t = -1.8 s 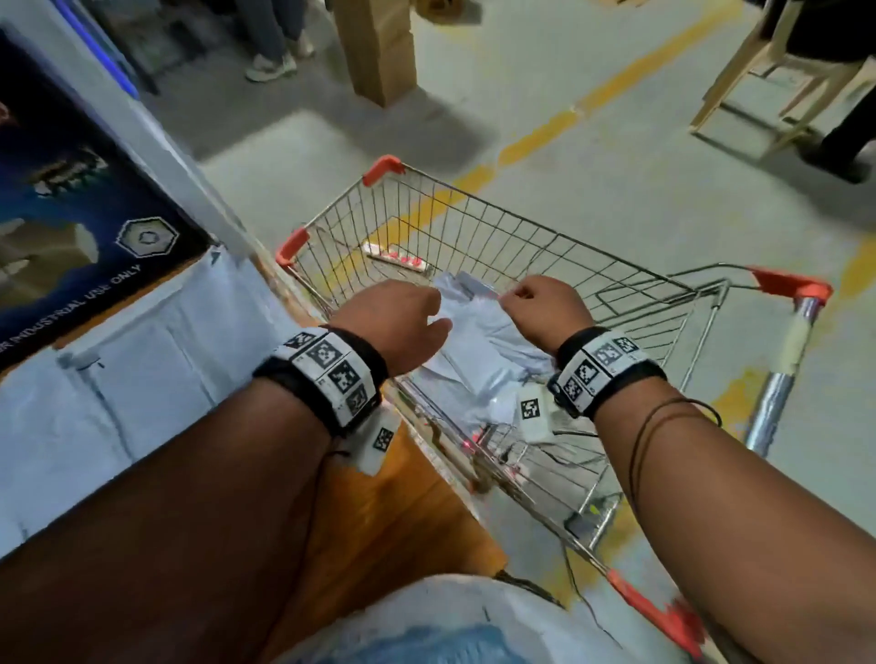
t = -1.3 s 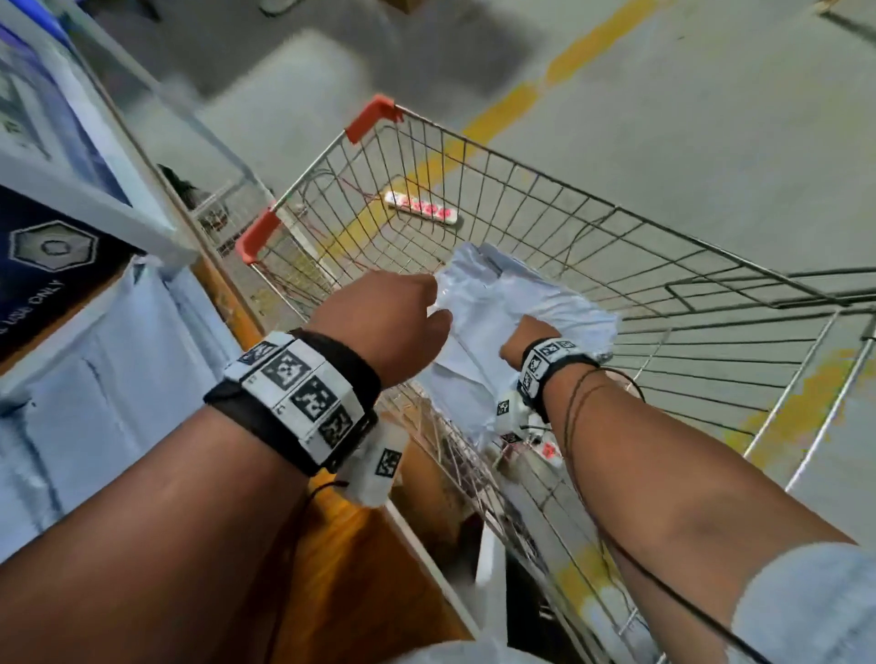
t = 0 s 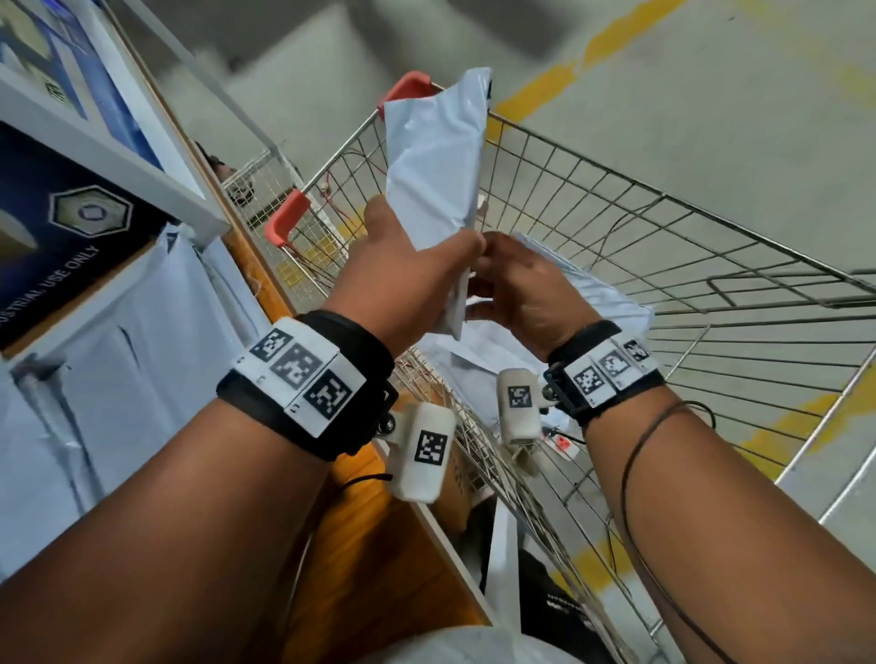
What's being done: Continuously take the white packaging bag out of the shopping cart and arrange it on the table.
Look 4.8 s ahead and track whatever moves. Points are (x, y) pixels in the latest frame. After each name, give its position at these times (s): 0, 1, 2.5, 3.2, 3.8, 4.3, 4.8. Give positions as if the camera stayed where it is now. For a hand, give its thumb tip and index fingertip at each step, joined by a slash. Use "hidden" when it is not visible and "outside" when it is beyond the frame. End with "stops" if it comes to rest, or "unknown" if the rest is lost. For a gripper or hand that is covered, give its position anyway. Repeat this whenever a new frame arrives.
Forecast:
white packaging bag: (435, 192) (417, 217) outside outside outside stops
white packaging bag: hidden (552, 293) outside outside outside stops
left hand: (480, 234)/(410, 207) (456, 252)/(398, 238) outside outside outside outside outside
right hand: (469, 269)/(456, 264) (528, 318)/(517, 327) outside outside outside outside outside

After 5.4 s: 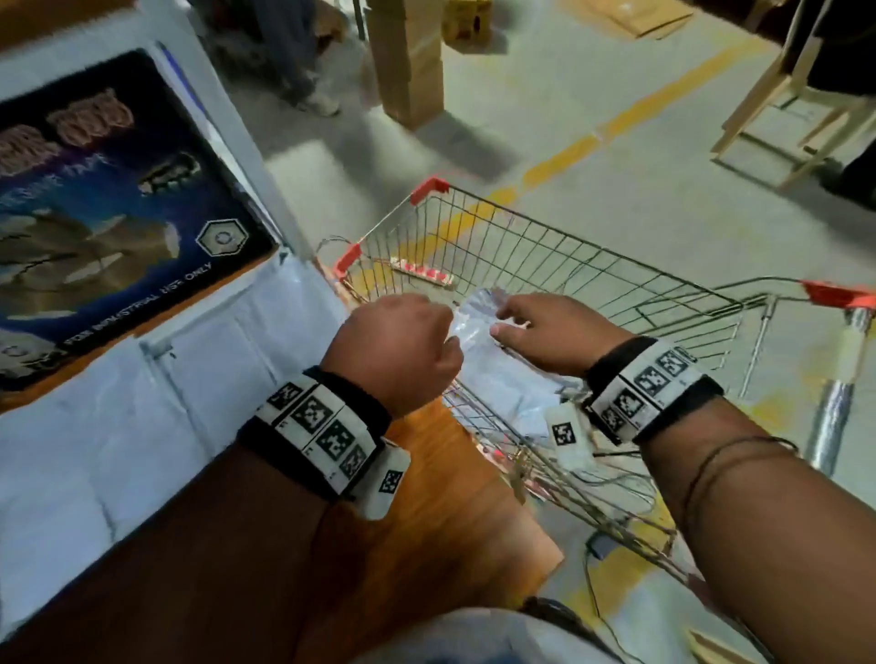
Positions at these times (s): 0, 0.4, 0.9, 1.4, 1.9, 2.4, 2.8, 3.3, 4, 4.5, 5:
white packaging bag: hidden (558, 333) (558, 333) (541, 331) (533, 339) (514, 285) (512, 256) (489, 263) (487, 274) (388, 315) outside
white packaging bag: hidden hidden hidden hidden hidden hidden hidden (476, 377) (486, 361) (423, 308) outside
left hand: (450, 338)/(425, 355) (507, 337)/(481, 342) (518, 338)/(494, 339) (530, 335)/(509, 342) (527, 331)/(509, 336) (531, 286)/(500, 290) (524, 277)/(478, 236) (486, 277)/(452, 240) (492, 278)/(459, 267) (422, 306)/(397, 288) outside
right hand: (490, 327)/(502, 322) (502, 421)/(514, 433) (532, 365)/(535, 366) (562, 352)/(570, 333) (555, 348)/(556, 346) (520, 294)/(512, 290) (523, 270)/(502, 278) (487, 417)/(495, 381) (507, 368)/(510, 356) (424, 342)/(386, 291) outside

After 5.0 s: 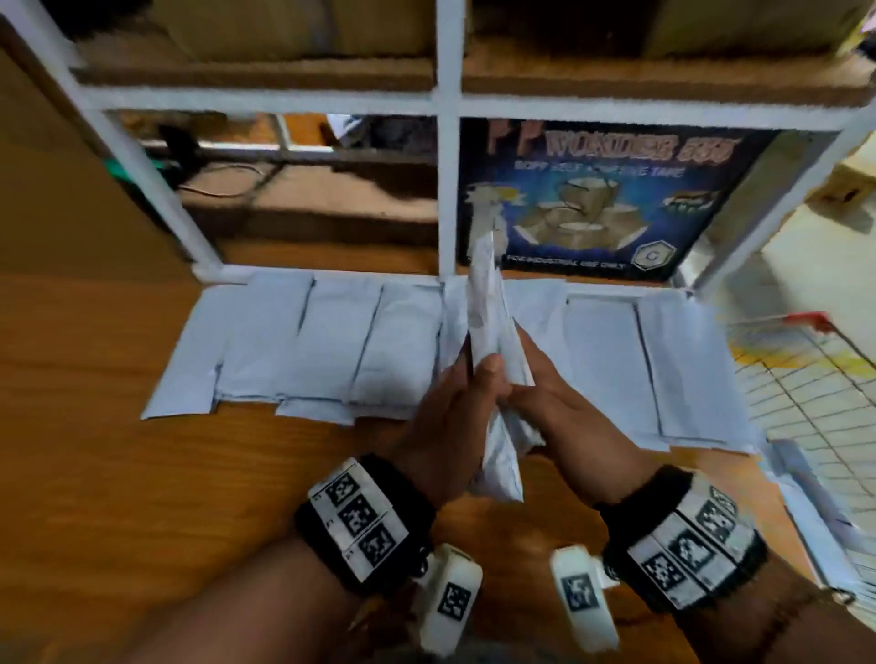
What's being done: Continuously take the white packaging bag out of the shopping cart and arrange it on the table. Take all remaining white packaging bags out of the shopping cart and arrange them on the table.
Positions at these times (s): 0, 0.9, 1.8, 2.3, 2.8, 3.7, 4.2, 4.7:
white packaging bag: (485, 359) (183, 325) (180, 343) (180, 343) hidden hidden hidden hidden
white packaging bag: (512, 363) (244, 338) (255, 333) stops
white packaging bag: hidden hidden hidden hidden hidden outside (833, 505) outside
left hand: (494, 354)/(499, 340) (197, 311)/(166, 302) (184, 331)/(184, 328) (446, 414)/(435, 410) (798, 491)/(750, 460) outside outside/(839, 469) outside/(864, 417)
right hand: (493, 380)/(497, 305) (201, 304)/(260, 276) (232, 367)/(239, 330) (438, 430)/(445, 409) (808, 500)/(798, 477) (782, 532)/(777, 531) (746, 546)/(742, 545) (855, 439)/(827, 431)

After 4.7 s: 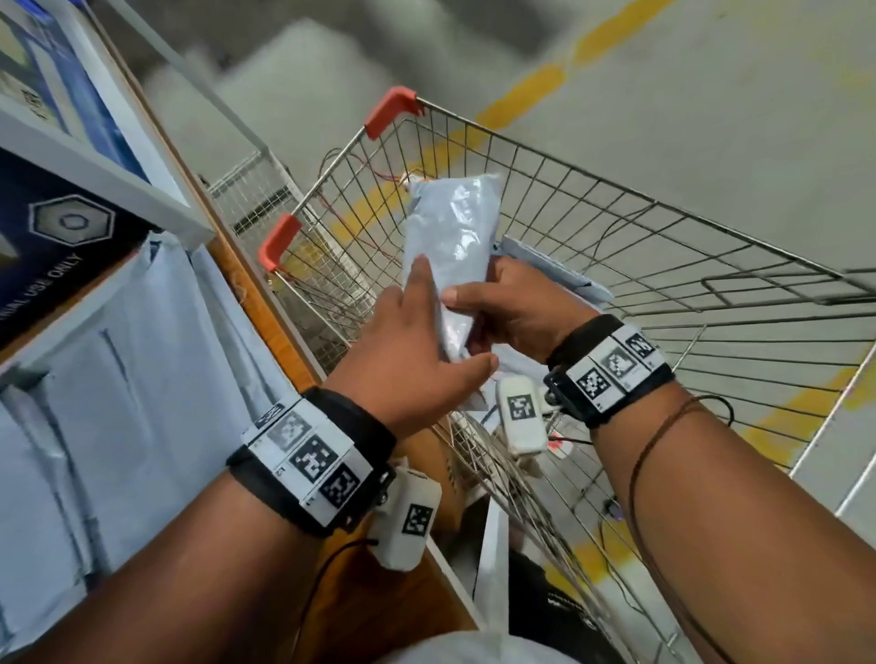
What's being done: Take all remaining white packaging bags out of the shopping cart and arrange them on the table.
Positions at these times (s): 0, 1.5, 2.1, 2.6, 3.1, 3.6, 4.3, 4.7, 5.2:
white packaging bag: (453, 267) (429, 242) (70, 429) outside (65, 449) stops
white packaging bag: hidden (535, 294) (340, 358) (147, 390) (171, 357) stops
white packaging bag: (571, 322) (571, 322) (571, 322) (571, 322) (571, 322) (571, 322) (571, 322) (564, 296) (538, 318)
left hand: (498, 354)/(439, 258) (437, 275)/(416, 255) (221, 484)/(234, 392) outside (85, 464)/(70, 425) (64, 455)/(50, 440) (506, 339)/(472, 337) (533, 319)/(503, 319) (503, 310)/(478, 312)
right hand: (440, 299)/(433, 291) (534, 276)/(516, 296) (231, 390)/(227, 316) (10, 464)/(77, 316) (96, 425)/(115, 337) (74, 421)/(99, 326) (577, 331)/(583, 322) (567, 325)/(595, 304) (539, 336)/(554, 337)

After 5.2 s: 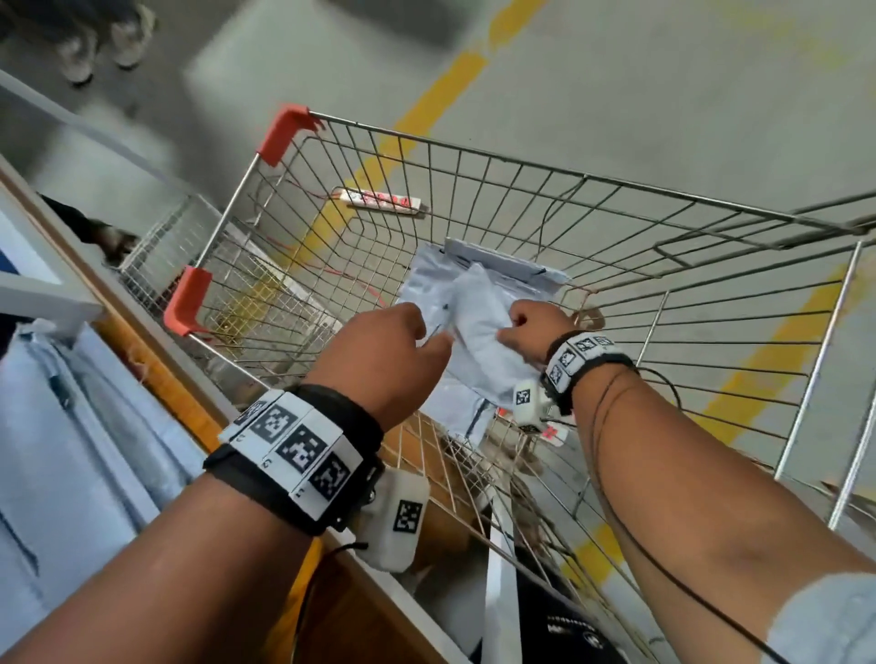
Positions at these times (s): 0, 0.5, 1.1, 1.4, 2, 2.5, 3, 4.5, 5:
white packaging bag: (486, 329) (311, 225) (358, 257) (359, 255) outside hidden outside outside outside
white packaging bag: hidden hidden (458, 338) (462, 346) (371, 468) outside outside outside outside
left hand: (446, 327)/(422, 333) (395, 296)/(322, 217) (402, 308)/(340, 241) (409, 304)/(342, 241) (258, 521)/(204, 355) outside outside (99, 657)/(132, 608) (435, 352)/(417, 342)
right hand: (502, 336)/(519, 334) (436, 251)/(411, 283) (476, 367)/(492, 334) (461, 349)/(471, 347) (265, 473)/(224, 405) outside outside (280, 490)/(321, 466) (539, 336)/(547, 331)

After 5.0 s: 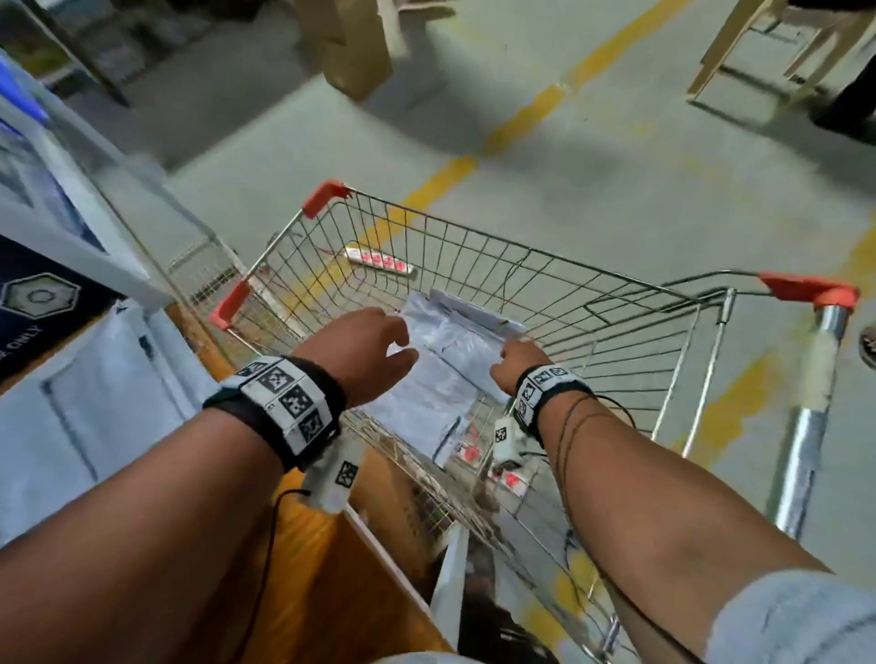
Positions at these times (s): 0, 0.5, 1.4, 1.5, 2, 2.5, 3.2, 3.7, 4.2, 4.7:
white packaging bag: (472, 349) (470, 350) (385, 318) (386, 314) (385, 324) (389, 324) (231, 413) outside outside outside
white packaging bag: (475, 312) (475, 312) (475, 312) (475, 312) (459, 316) (430, 311) (241, 388) outside outside outside
left hand: (416, 347)/(403, 344) (448, 349)/(435, 344) (416, 336)/(394, 329) (410, 343)/(391, 330) (410, 337)/(377, 346) (417, 312)/(393, 336) (252, 393)/(259, 400) outside outside outside
right hand: (496, 365)/(504, 363) (494, 367)/(505, 355) (401, 363)/(390, 362) (407, 365)/(402, 368) (492, 349)/(494, 324) (452, 320)/(466, 324) (240, 407)/(272, 353) outside outside outside

